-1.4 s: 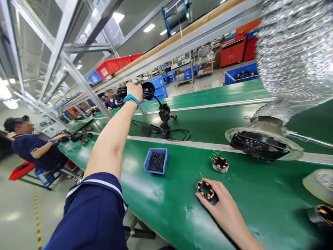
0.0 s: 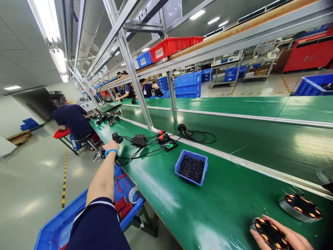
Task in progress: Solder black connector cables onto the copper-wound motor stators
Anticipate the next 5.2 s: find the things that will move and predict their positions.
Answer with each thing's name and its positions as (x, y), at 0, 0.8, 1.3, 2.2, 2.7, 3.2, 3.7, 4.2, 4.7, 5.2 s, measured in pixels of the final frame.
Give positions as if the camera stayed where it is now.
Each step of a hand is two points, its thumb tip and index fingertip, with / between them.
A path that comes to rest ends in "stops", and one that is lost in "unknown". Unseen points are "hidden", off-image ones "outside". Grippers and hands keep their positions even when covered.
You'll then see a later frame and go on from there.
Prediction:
black cable harness with power adapter: (136, 143) (139, 144) (133, 146) (182, 160) stops
copper-wound motor stator: hidden hidden hidden (280, 233) (282, 229) (288, 234) (304, 240) (310, 247) stops
left hand: (119, 145)/(113, 144) (182, 133)/(180, 131) (141, 126)/(142, 128) (202, 163)/(197, 159) (202, 161)/(199, 158) (204, 161)/(202, 161) (206, 161)/(205, 161) (267, 204)/(272, 207) (275, 208)/(280, 212) (278, 210)/(279, 212)

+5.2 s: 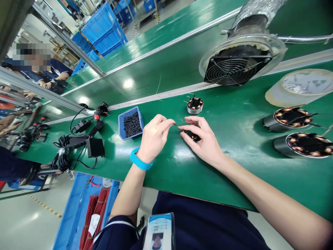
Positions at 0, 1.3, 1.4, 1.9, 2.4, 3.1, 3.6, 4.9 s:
left hand: (172, 124)/(176, 123) (176, 116)/(184, 109) (177, 116)/(185, 109) (178, 116)/(187, 110) (183, 121)/(188, 115) (181, 124)/(192, 113) (184, 125)/(188, 115) (195, 115)/(193, 111)
right hand: (183, 133)/(178, 129) (184, 132)/(182, 124) (184, 133)/(183, 124) (184, 132)/(183, 125) (181, 135)/(192, 121) stops

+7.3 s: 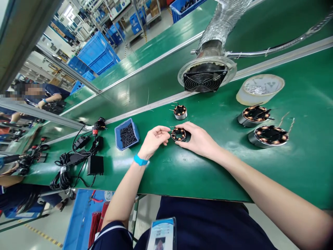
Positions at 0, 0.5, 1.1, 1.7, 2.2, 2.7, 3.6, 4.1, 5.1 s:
copper-wound motor stator: (180, 135) (190, 124) (193, 101) (198, 105) stops
copper-wound motor stator: (268, 137) (268, 137) (268, 137) (272, 135) (193, 155) (172, 144) (170, 147) (172, 147) (172, 144)
left hand: (175, 135)/(171, 132) (187, 131)/(183, 122) (185, 111)/(173, 103) (177, 142)/(176, 136) (189, 146)/(191, 146) (164, 135)/(165, 141) (134, 129)/(136, 130) (131, 135)/(133, 135) (147, 133)/(147, 134)
right hand: (178, 141)/(175, 129) (187, 130)/(187, 118) (192, 109)/(199, 91) (257, 135)/(316, 119) (188, 161)/(198, 140) (169, 150)/(172, 135) (166, 153)/(174, 137) (167, 153)/(175, 138) (168, 150)/(172, 135)

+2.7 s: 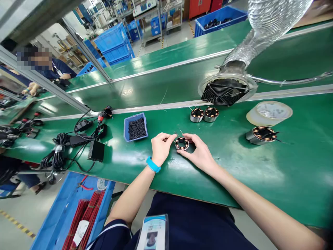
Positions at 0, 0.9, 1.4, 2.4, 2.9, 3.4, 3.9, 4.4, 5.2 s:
left hand: (176, 135)/(175, 141) (148, 122)/(148, 124) (139, 129)/(141, 129) (161, 129)/(161, 130) (172, 133)/(171, 133) (176, 141)/(173, 131) (174, 127)/(173, 116) (176, 130)/(177, 115) (183, 127)/(180, 116)

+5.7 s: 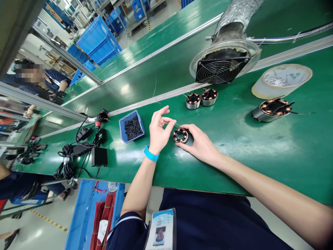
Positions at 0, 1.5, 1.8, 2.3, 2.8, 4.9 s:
copper-wound motor stator: (181, 135) (181, 129) (183, 131) (188, 132) (188, 133) hidden
small blue bin of black sleeves: (132, 127) (132, 127) (132, 127) (132, 127) (132, 127) (78, 215)
left hand: (177, 120)/(169, 107) (181, 120)/(176, 126) (185, 121)/(179, 128) (189, 123)/(181, 134) (184, 135)/(182, 143) (89, 208)/(69, 212)
right hand: (177, 142)/(179, 130) (178, 140)/(184, 124) (182, 141)/(183, 126) (188, 139)/(184, 129) (189, 139)/(183, 128) unknown

